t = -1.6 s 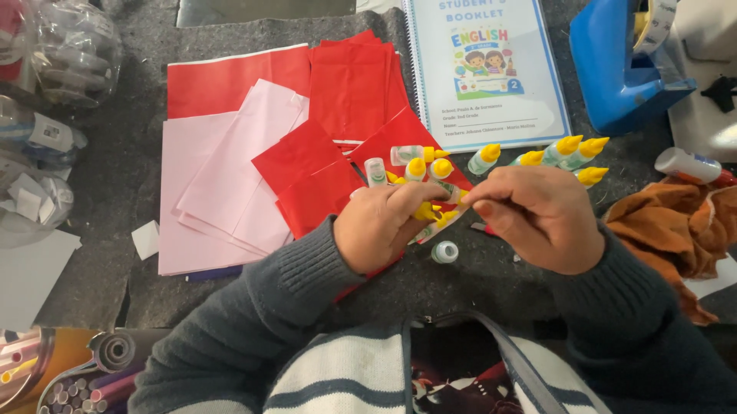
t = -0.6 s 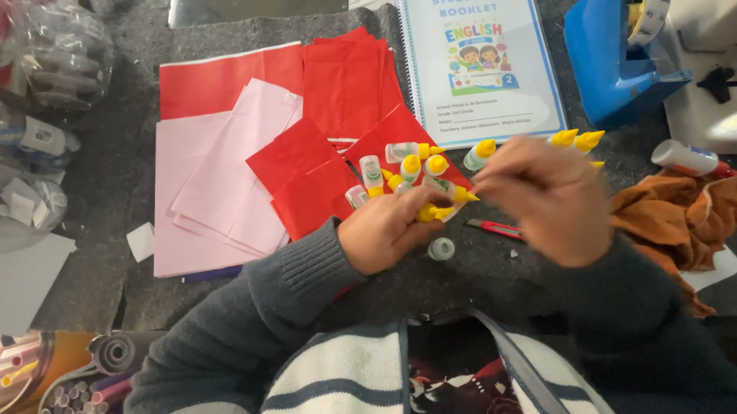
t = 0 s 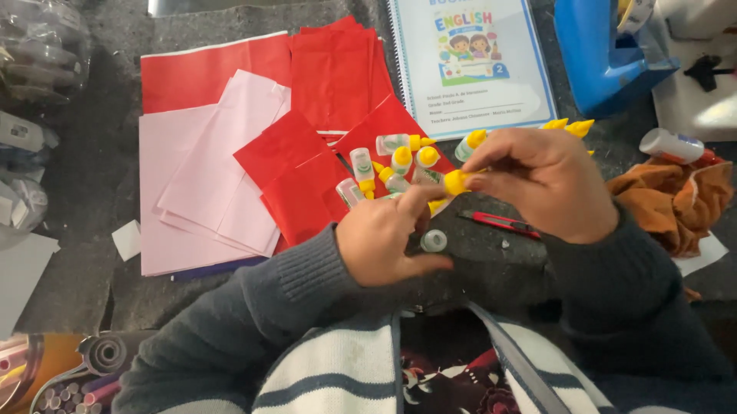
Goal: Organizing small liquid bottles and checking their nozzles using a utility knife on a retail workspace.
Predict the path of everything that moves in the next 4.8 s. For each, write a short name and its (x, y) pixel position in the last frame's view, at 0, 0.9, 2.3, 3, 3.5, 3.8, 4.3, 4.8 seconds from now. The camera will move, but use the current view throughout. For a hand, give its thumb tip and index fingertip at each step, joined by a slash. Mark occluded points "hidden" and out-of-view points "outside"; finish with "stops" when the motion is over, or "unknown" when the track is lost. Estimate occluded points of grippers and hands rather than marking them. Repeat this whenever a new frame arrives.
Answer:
small clear glue bottle: (433, 241) (423, 196) (419, 193) (412, 180) stops
yellow nozzle screw cap: (456, 182) (454, 184) (448, 184) (444, 177) stops
tiny yellow nozzle tip cover: hidden hidden hidden hidden (488, 170) (486, 155) (467, 155) (455, 170)
left hand: (443, 259)/(440, 195) (427, 214)/(430, 175) (425, 217)/(431, 170) (417, 198)/(427, 159) (415, 194)/(428, 162) (415, 193)/(428, 163) (419, 195)/(428, 168) (414, 188)/(432, 175)
right hand: (471, 183)/(473, 172) (469, 188)/(470, 173) (443, 200)/(448, 177) (476, 162)/(463, 170) (496, 173)/(476, 159) (500, 141)/(480, 136) (477, 153)/(470, 146) (465, 174)/(460, 161)

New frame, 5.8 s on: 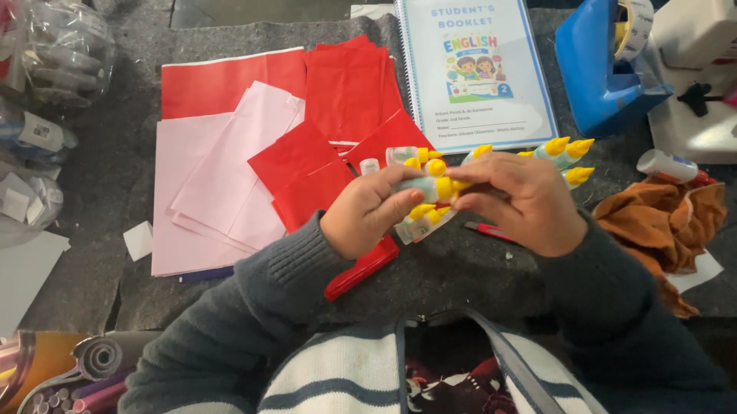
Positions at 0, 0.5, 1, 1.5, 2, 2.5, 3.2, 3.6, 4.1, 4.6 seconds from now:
small clear glue bottle: (418, 190) (420, 199) (505, 127) (496, 156) (489, 162) stops
yellow nozzle screw cap: (446, 187) (437, 194) (535, 125) (507, 149) (499, 151) stops
tiny yellow nozzle tip cover: (461, 185) (455, 189) (558, 125) (513, 145) (506, 146) stops
small clear glue bottle: hidden hidden (397, 211) (398, 209) (399, 208) (419, 210) (412, 206) (417, 212) (421, 199) (420, 205)
yellow nozzle screw cap: hidden hidden hidden (417, 213) (419, 202) (451, 198) (439, 190) (444, 200) (478, 162) (469, 185)
left hand: (418, 195)/(429, 183) (428, 214)/(432, 180) (425, 215)/(419, 163) (422, 235)/(420, 196) (422, 219)/(414, 192) (435, 229)/(420, 190) (411, 182)/(424, 220) (417, 198)/(427, 226) (415, 200)/(440, 189) (423, 225)/(439, 193)
right hand: (459, 205)/(453, 173) (452, 204)/(460, 210) (516, 145)/(526, 124) (506, 155)/(507, 137) (502, 157)/(507, 125) (427, 204)/(443, 205) (441, 206)/(429, 180) (435, 215)/(429, 192) (476, 176)/(473, 154) (472, 201)/(467, 174)

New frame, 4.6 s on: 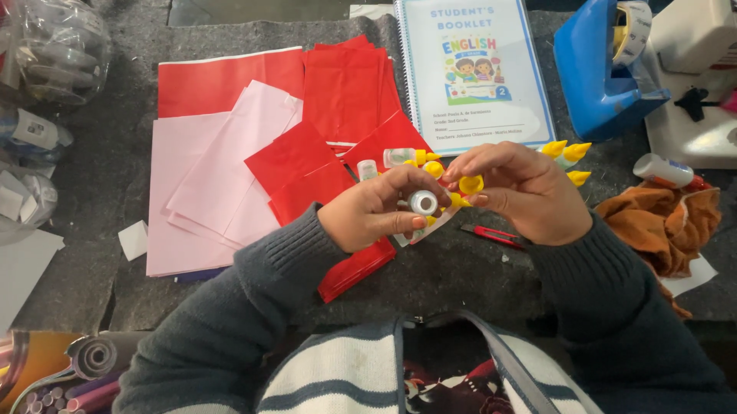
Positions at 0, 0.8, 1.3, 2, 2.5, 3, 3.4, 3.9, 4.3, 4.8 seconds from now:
small clear glue bottle: (421, 204) (447, 262) (446, 252) (440, 253) stops
yellow nozzle screw cap: (470, 184) (546, 122) (506, 136) (453, 184) (450, 182) (450, 191) (451, 186) (446, 182) (450, 188) (435, 169)
left hand: (424, 224)/(440, 192) (443, 276)/(454, 251) (446, 271)/(452, 229) (444, 206)/(450, 185) (451, 210)/(453, 189) (439, 201)/(444, 191) (433, 200)/(438, 182) (447, 210)/(450, 190) (438, 201)/(444, 185) (431, 183)/(441, 181)
right hand: (473, 200)/(468, 173) (552, 132)/(556, 117) (510, 150)/(513, 123) (458, 196)/(451, 170) (458, 197)/(453, 174) (453, 204)/(450, 183) (457, 199)/(456, 177) (451, 196)/(452, 173) (445, 198)/(451, 176) (445, 190)/(445, 174)

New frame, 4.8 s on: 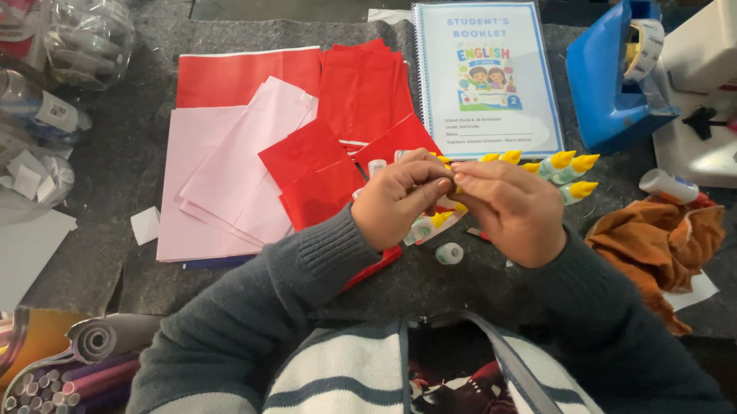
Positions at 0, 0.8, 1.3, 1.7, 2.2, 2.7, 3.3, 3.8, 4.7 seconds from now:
yellow nozzle screw cap: (450, 173) (457, 198) (446, 188) (445, 184) (441, 174) (436, 170) (436, 172) (439, 179) (433, 179)
red utility knife: (480, 233) (480, 233) (494, 240) (525, 225) (463, 174) hidden hidden hidden (469, 185)
left hand: (445, 186)/(455, 184) (440, 195)/(453, 185) (426, 183)/(446, 168) (426, 178)/(444, 166) (420, 164)/(437, 158) (418, 157)/(432, 160) (419, 160)/(433, 162) (426, 171)/(438, 167) (418, 171)/(435, 164)
right hand: (459, 193)/(461, 177) (468, 210)/(460, 175) (494, 256)/(492, 233) (512, 235)/(517, 219) (476, 186)/(469, 171) (458, 180)/(457, 160) (449, 179)/(459, 172) (447, 180)/(460, 175) (450, 191)/(462, 179)

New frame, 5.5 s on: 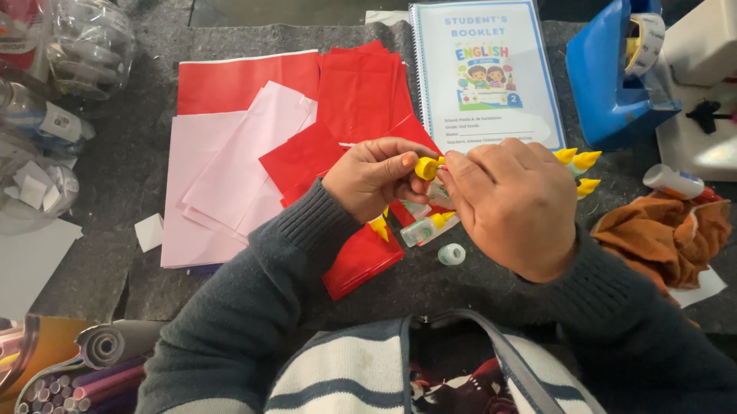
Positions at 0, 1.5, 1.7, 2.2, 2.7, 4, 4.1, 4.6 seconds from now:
yellow nozzle screw cap: (426, 169) (436, 174) (436, 170) (435, 168) (425, 160) (427, 184) (430, 184) (432, 179)
red utility knife: (442, 162) hidden (462, 200) (470, 201) (461, 172) (455, 189) (455, 185) (455, 182)
left hand: (409, 155)/(429, 152) (421, 179)/(431, 168) (420, 178)/(427, 169) (418, 178)/(422, 169) (409, 171)/(411, 160) (407, 175)/(425, 167) (409, 175)/(427, 167) (411, 167)/(426, 165)
right hand: (442, 178)/(447, 159) (447, 174)/(433, 194) (449, 170)/(431, 184) (444, 166)/(439, 188) (465, 161)/(465, 189) (473, 208)/(460, 175) (472, 203)/(460, 172) (464, 190)/(463, 172)

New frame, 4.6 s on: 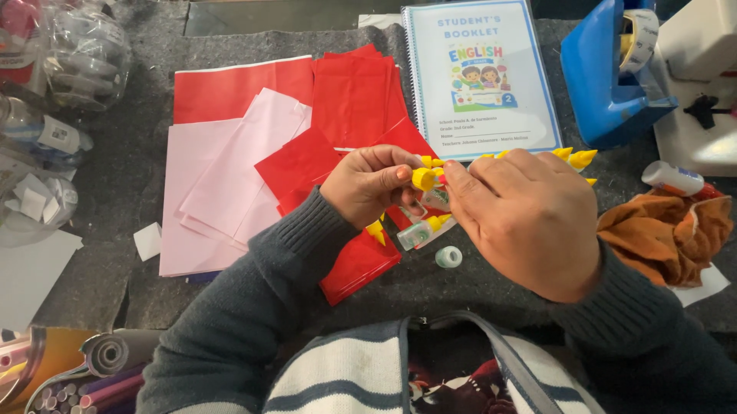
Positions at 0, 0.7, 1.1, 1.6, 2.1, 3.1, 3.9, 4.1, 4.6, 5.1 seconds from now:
yellow nozzle screw cap: (424, 178) (419, 169) (421, 171) (421, 174) (421, 177) (418, 161) (421, 161) (423, 167) (424, 172) (425, 176)
left hand: (403, 167)/(417, 165) (398, 157)/(414, 156) (404, 160)/(414, 159) (405, 163)/(418, 163) (404, 164)/(416, 167) (399, 152)/(414, 152) (403, 153)/(415, 153) (405, 160)/(416, 157) (406, 165)/(416, 160) (406, 169)/(418, 166)
right hand: (452, 188)/(450, 170) (434, 175)/(446, 169) (424, 175)/(451, 173) (421, 180)/(445, 176) (423, 181)/(442, 178) (423, 166)/(439, 169) (421, 165)/(435, 165) (421, 171)/(432, 168) (426, 174)/(439, 175) (431, 179)/(439, 180)

